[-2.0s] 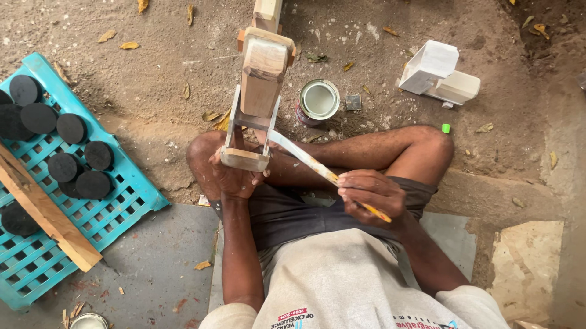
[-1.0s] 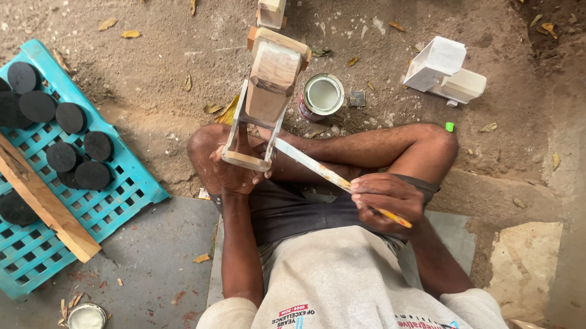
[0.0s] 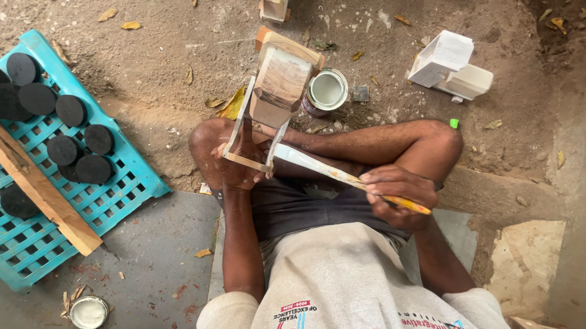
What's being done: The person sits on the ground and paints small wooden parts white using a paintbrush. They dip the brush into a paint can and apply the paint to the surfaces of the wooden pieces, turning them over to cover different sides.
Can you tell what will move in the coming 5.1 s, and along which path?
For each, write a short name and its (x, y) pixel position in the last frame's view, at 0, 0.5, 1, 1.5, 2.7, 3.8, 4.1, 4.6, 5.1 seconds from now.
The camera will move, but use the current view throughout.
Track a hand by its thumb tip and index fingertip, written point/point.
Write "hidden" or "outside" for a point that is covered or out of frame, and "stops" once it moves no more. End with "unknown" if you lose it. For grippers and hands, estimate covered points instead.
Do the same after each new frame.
partly painted wooden toy vehicle: (272, 101) (276, 102) (273, 108) (251, 148) (265, 151) (277, 145) (280, 139) (281, 130) (283, 125)
paintbrush with yellow handle: (352, 181) (355, 176) (358, 182) (348, 189) (357, 195) (362, 197) (360, 214) (357, 220) (361, 215)
left hand: (215, 149)/(253, 114) (216, 151)/(253, 118) (212, 153)/(252, 118) (206, 157)/(246, 124) (204, 159)/(242, 129) (207, 159)/(242, 133) (208, 161)/(242, 135) (210, 158)/(245, 134) (212, 155)/(246, 133)
right hand: (374, 192)/(374, 188) (375, 184)/(375, 181) (385, 189)/(386, 185) (381, 192)/(380, 186) (379, 199)/(378, 195) (387, 202)/(386, 198) (388, 227)/(388, 222) (382, 228)/(383, 226) (383, 228)/(384, 226)

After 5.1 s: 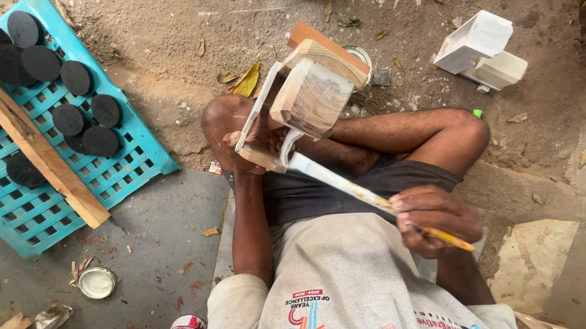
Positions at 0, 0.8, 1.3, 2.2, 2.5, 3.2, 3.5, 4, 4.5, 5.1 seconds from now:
partly painted wooden toy vehicle: (300, 102) (296, 95) (290, 89) (289, 87) (289, 88) (291, 93) (293, 93) (289, 69) (286, 34) (292, 12)
paintbrush with yellow handle: (381, 203) (377, 203) (364, 206) (375, 201) (383, 190) (370, 172) (370, 171) (402, 170) (406, 168) (415, 173)
left hand: (224, 130)/(260, 109) (225, 129)/(260, 110) (226, 127)/(261, 111) (225, 125)/(260, 112) (225, 124)/(259, 111) (225, 122)/(259, 112) (227, 122)/(260, 113) (226, 116)/(253, 101) (230, 62)/(262, 62) (245, 27)/(275, 33)
right hand: (404, 218)/(406, 217) (399, 218)/(400, 213) (387, 230)/(389, 227) (397, 217)/(397, 213) (408, 202)/(409, 201) (398, 183)/(401, 179) (395, 182)/(399, 179) (427, 186)/(434, 182) (429, 185)/(435, 180) (434, 189)/(441, 186)

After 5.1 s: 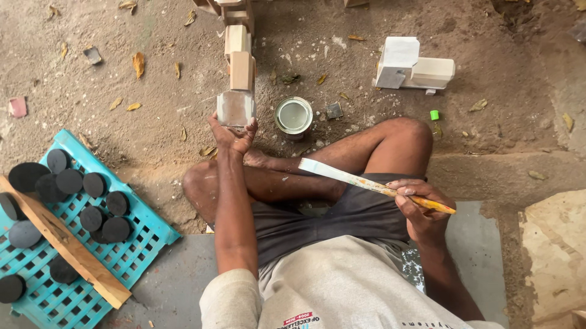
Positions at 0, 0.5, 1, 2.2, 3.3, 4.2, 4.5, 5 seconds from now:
partly painted wooden toy vehicle: (238, 91) (245, 103) (242, 106) (242, 106) (245, 111) (262, 107) (293, 112) (303, 117)
paintbrush with yellow handle: (377, 187) (378, 190) (375, 188) (340, 107) (352, 124) (378, 138) (393, 154) (396, 162)
left hand: (212, 112)/(240, 108) (216, 119)/(243, 116) (210, 124)/(225, 131) (159, 187)/(139, 152) (238, 157)/(235, 103) (236, 169)/(247, 112) (256, 175)/(279, 121) (268, 186)/(291, 128)
right hand: (401, 197)/(404, 193) (401, 200)/(405, 196) (398, 199)/(402, 193) (371, 114)/(374, 109) (380, 128)/(383, 122) (395, 150)/(407, 143) (408, 165)/(422, 160) (411, 175)/(422, 172)

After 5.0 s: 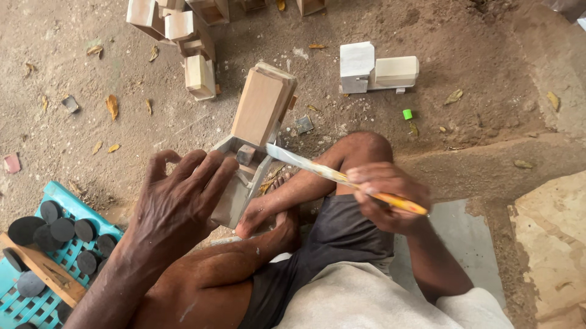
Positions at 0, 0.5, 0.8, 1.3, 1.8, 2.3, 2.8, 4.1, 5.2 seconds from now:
partly painted wooden toy vehicle: (249, 144) (249, 150) (251, 155) (249, 156) (242, 156) (221, 148) (242, 176) (248, 212) (230, 162)
paintbrush with yellow handle: (346, 179) (354, 176) (344, 171) (360, 164) (366, 159) (363, 128) (358, 102) (224, 109) hidden
left hand: (223, 219)/(231, 161) (224, 220)/(229, 164) (220, 222)/(232, 165) (224, 223)/(229, 164) (214, 223)/(216, 163) (202, 212)/(197, 163) (215, 260)/(201, 200) outside/(199, 272) (179, 227)/(204, 191)
right hand: (364, 190)/(372, 187) (368, 192)/(378, 185) (358, 186)/(366, 179) (373, 178)/(383, 175) (397, 163)/(403, 159) (409, 148)/(395, 144) (427, 140)/(385, 119) (324, 151)/(285, 118) (294, 136)/(288, 123)

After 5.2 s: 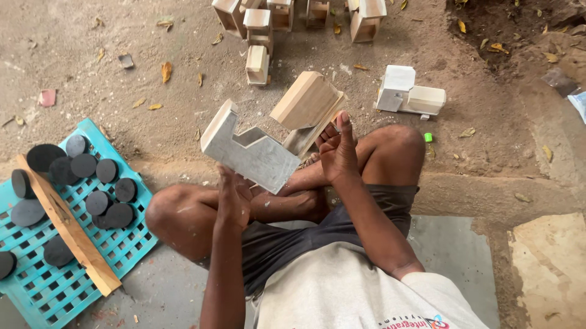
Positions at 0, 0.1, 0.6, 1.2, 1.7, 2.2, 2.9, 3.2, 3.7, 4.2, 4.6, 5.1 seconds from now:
partly painted wooden toy vehicle: (273, 135) (272, 135) (267, 135) (249, 128) (242, 117) (239, 115) (235, 114) (232, 117) (229, 148) (230, 153) (235, 157) (233, 156)
paintbrush with yellow handle: hidden hidden hidden (381, 128) (329, 165) (329, 166) (333, 184) (349, 177) (352, 133) (322, 123) (322, 126) (345, 126)
left hand: (223, 172)/(241, 156) (220, 169)/(244, 154) (255, 178)/(246, 152) (239, 160)/(232, 149) (235, 156)/(230, 144) (233, 153)/(226, 142) (229, 152)/(224, 140) (223, 160)/(223, 151) (213, 181)/(201, 163) (219, 185)/(208, 170) (226, 190)/(205, 175) (225, 187)/(214, 172)
right hand: (344, 118)/(334, 113) (343, 117)/(333, 114) (338, 123)/(335, 117) (409, 164)/(395, 148) (373, 171)/(350, 171) (375, 177)/(357, 171) (374, 193)/(358, 185) (382, 180)/(372, 176) (362, 133)/(364, 130) (322, 120)/(328, 119) (318, 123)/(324, 122) (348, 121)/(355, 122)

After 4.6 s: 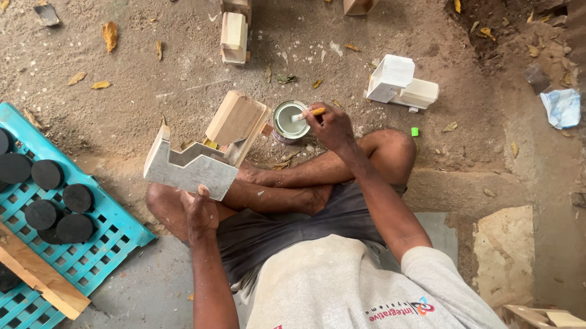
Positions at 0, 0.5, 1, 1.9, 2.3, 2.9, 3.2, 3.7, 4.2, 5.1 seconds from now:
paintbrush with yellow handle: (309, 114) (334, 118) (342, 121) (326, 172) (321, 169) (319, 170) (316, 173) (328, 161) (349, 135) (336, 118)
left hand: (204, 192)/(175, 169) (203, 191)/(186, 166) (204, 191)/(176, 168) (212, 184)/(196, 162) (214, 184)/(201, 161) (214, 185)/(199, 163) (213, 185)/(200, 163) (211, 186)/(195, 164) (212, 186)/(199, 163) (214, 187)/(199, 165)
right hand: (305, 111)/(310, 110) (339, 113)/(345, 114) (353, 117)/(354, 118) (346, 178)/(348, 172) (341, 175)/(343, 170) (340, 177)/(342, 171) (337, 178)/(340, 173) (346, 169)/(348, 164) (370, 130)/(371, 127) (351, 113)/(353, 109)

